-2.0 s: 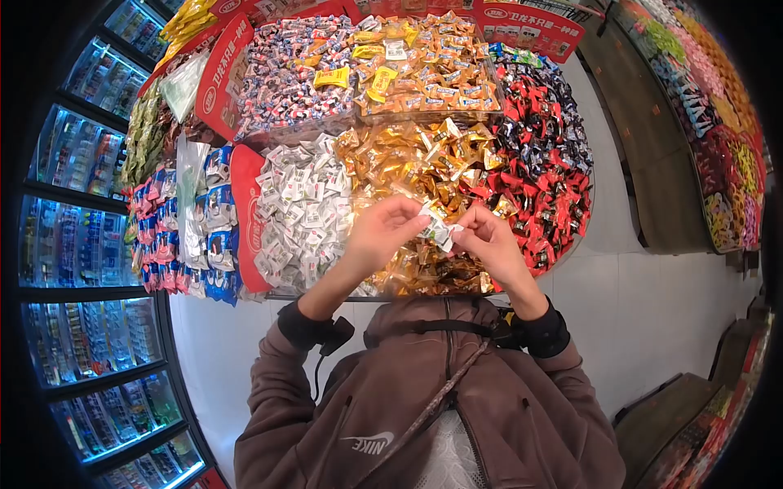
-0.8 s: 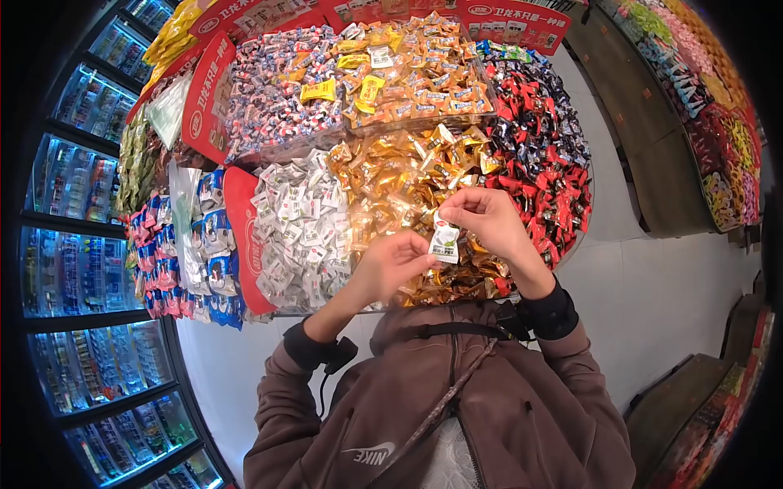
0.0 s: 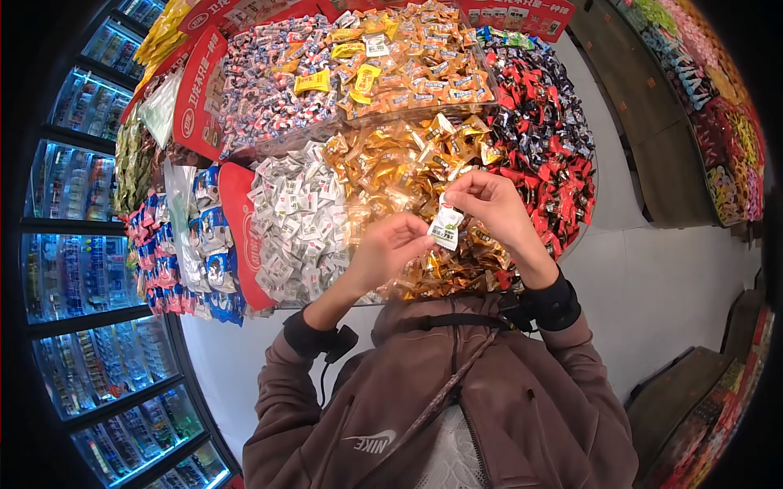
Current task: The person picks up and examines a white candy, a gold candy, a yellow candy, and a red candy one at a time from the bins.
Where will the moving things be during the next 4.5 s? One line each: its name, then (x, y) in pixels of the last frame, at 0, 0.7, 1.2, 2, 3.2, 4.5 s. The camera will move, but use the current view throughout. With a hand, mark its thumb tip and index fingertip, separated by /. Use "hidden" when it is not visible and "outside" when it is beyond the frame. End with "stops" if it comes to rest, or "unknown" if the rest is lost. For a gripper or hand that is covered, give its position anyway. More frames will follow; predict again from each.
white wrapped candy: (447, 226) (436, 209) (434, 210) (423, 218) (432, 242) hidden
left hand: (430, 242)/(428, 235) (420, 216)/(417, 215) (414, 211)/(416, 211) (402, 215)/(405, 210) (410, 270)/(415, 263) (278, 175)/(274, 165)
right hand: (451, 197)/(448, 195) (454, 191)/(452, 187) (454, 194)/(453, 188) (445, 219)/(449, 211) (449, 221)/(445, 210) (462, 211)/(455, 211)

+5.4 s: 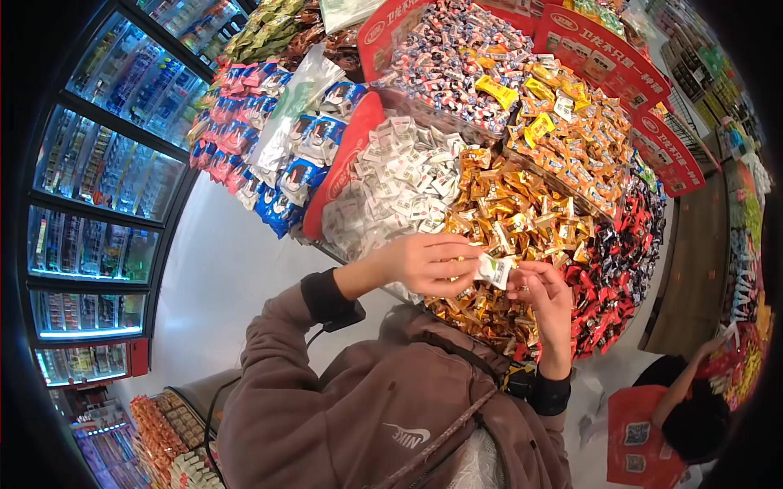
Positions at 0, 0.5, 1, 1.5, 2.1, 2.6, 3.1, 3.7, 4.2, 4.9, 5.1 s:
white wrapped candy: (494, 270) (500, 256) (492, 258) (492, 259) (515, 254) (467, 189) hidden hidden hidden hidden hidden
left hand: (462, 268)/(464, 271) (472, 248)/(476, 249) (474, 247)/(476, 247) (475, 249)/(479, 248) (504, 262)/(507, 228) (465, 201)/(463, 168) (426, 152)/(419, 134) (454, 166)/(448, 157) (489, 232)/(490, 218) (476, 230)/(476, 217) (472, 228)/(472, 216)
right hand: (529, 275)/(522, 266) (505, 276)/(501, 272) (495, 278)/(495, 283) (495, 280)/(495, 286) (514, 278)/(514, 281) (532, 282)/(529, 274) (532, 287)/(527, 281) (525, 290)/(519, 285) (572, 248)/(567, 245) (570, 107)/(569, 98) (559, 103)/(560, 94)

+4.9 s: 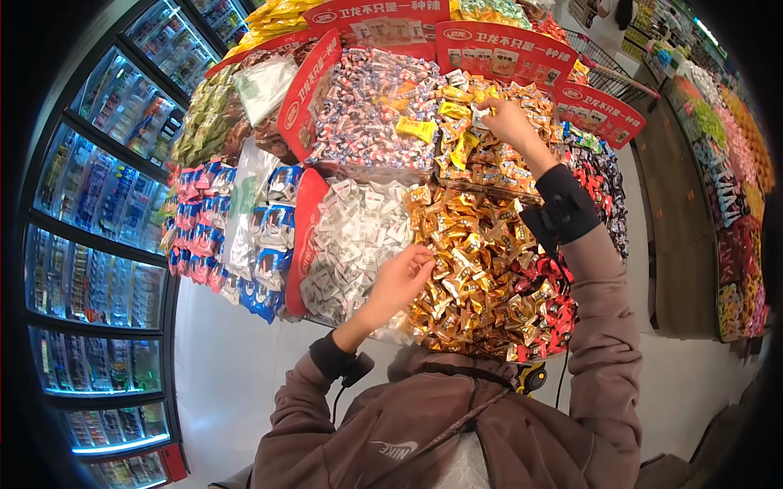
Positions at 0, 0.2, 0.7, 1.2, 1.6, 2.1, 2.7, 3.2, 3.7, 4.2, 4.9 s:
white wrapped candy: (480, 116) (477, 112) (485, 111) (481, 245) (470, 251) (486, 257) (495, 291) (490, 308) (488, 316) (486, 317) (479, 311)
left hand: (433, 265)/(429, 253) (429, 265)/(426, 254) (428, 261)/(425, 251) (473, 283)/(468, 258) (470, 275)/(461, 256) (476, 274)/(472, 256) (482, 308)/(482, 291) (475, 325)/(475, 309) (476, 334)/(475, 319) (464, 346)/(474, 338) (465, 322)/(465, 313)
right hand: (484, 117)/(481, 108) (475, 116)/(474, 107) (485, 115)/(484, 108) (486, 264)/(489, 248) (481, 267)/(475, 248) (504, 260)/(508, 249) (513, 281)/(513, 281) (507, 300)/(508, 299) (507, 308)/(508, 309) (504, 311)/(506, 315) (496, 320)/(501, 314)

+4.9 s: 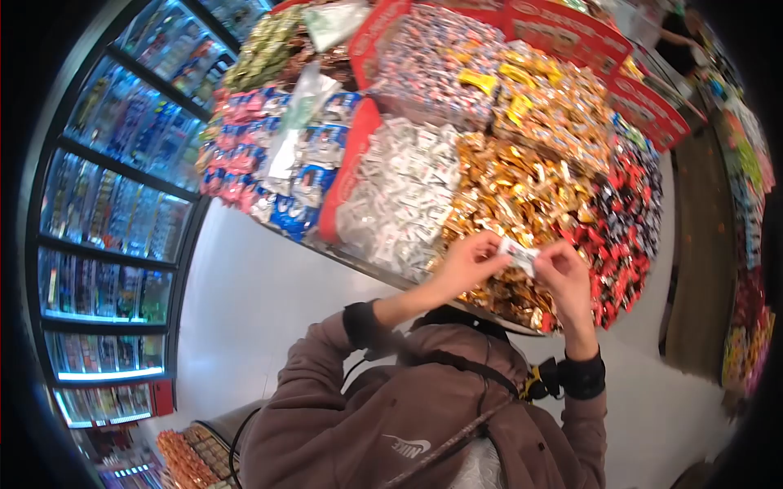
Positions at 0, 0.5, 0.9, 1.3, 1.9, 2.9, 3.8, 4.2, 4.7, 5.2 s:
white wrapped candy: (519, 256) (498, 264) (378, 132) hidden hidden hidden hidden hidden hidden hidden
left hand: (506, 260)/(506, 252) (492, 267)/(492, 261) (396, 153)/(398, 145) (397, 158)/(404, 149) (435, 129)/(440, 123) (445, 181)/(450, 180) (398, 159)/(399, 154) (395, 166)/(399, 159) (396, 165)/(400, 157) (406, 162)/(416, 151)
right hand: (537, 263)/(542, 258) (541, 274)/(539, 273) (554, 272)/(549, 271) (553, 268)/(547, 268) (564, 251)/(558, 251) (545, 238)/(538, 239) (542, 239)/(536, 240) unknown

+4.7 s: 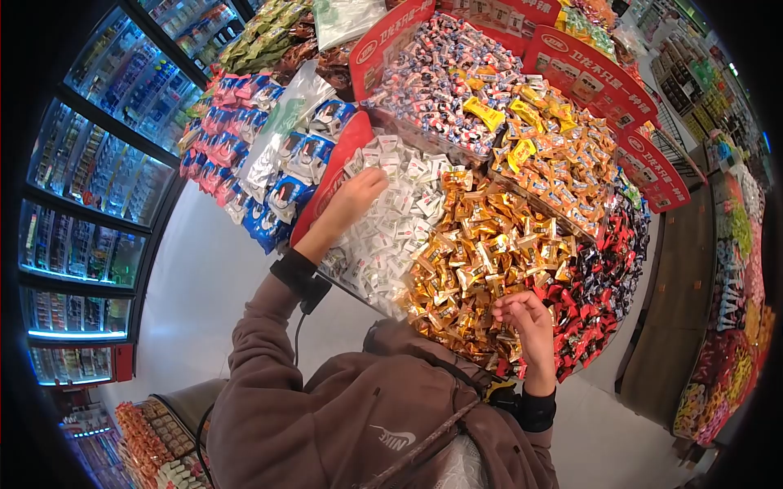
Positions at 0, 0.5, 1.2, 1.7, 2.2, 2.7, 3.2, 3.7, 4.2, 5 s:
gold wrapped candy: hidden hidden (459, 181) (457, 183) (466, 193) (514, 266) (521, 285) (519, 285) (517, 286) (502, 315)
left hand: (379, 193)/(385, 184) (389, 195)/(402, 185) (454, 190)/(454, 171) (453, 194)/(459, 172) (460, 208)/(468, 182) (498, 273)/(511, 251) (514, 298)/(523, 273) (505, 280)/(500, 277) (502, 280)/(498, 277) (487, 311)/(484, 305)
right hand: (515, 303)/(508, 302) (516, 304)/(509, 304) (519, 307)/(512, 305) (517, 307)/(510, 305) (516, 309)/(509, 308) (531, 288)/(528, 278) (535, 290)/(536, 293) (533, 289)/(533, 288) (532, 289)/(529, 287) (516, 318)/(518, 318)

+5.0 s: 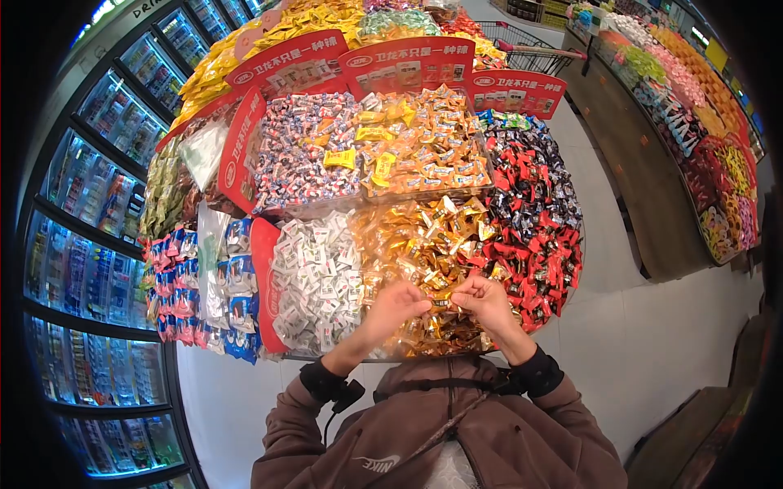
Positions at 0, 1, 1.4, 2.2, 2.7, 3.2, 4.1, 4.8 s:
gold wrapped candy: (440, 301) (449, 322) (464, 322) hidden hidden hidden hidden hidden
gold wrapped candy: hidden hidden hidden hidden hidden (518, 294) (510, 279) (425, 214)
left hand: (426, 306)/(421, 302) (436, 323)/(434, 312) (455, 333)/(458, 314) (441, 283)/(440, 264) (470, 307)/(470, 296) (503, 298)/(501, 292) (501, 288)/(493, 275) (431, 221)/(425, 205)
right hand: (453, 295)/(455, 294) (461, 323)/(462, 322) (474, 323)/(474, 319) (535, 300)/(529, 298) (539, 297)/(532, 297) (533, 291)/(530, 279) (522, 271)/(525, 272) (535, 277)/(529, 280)

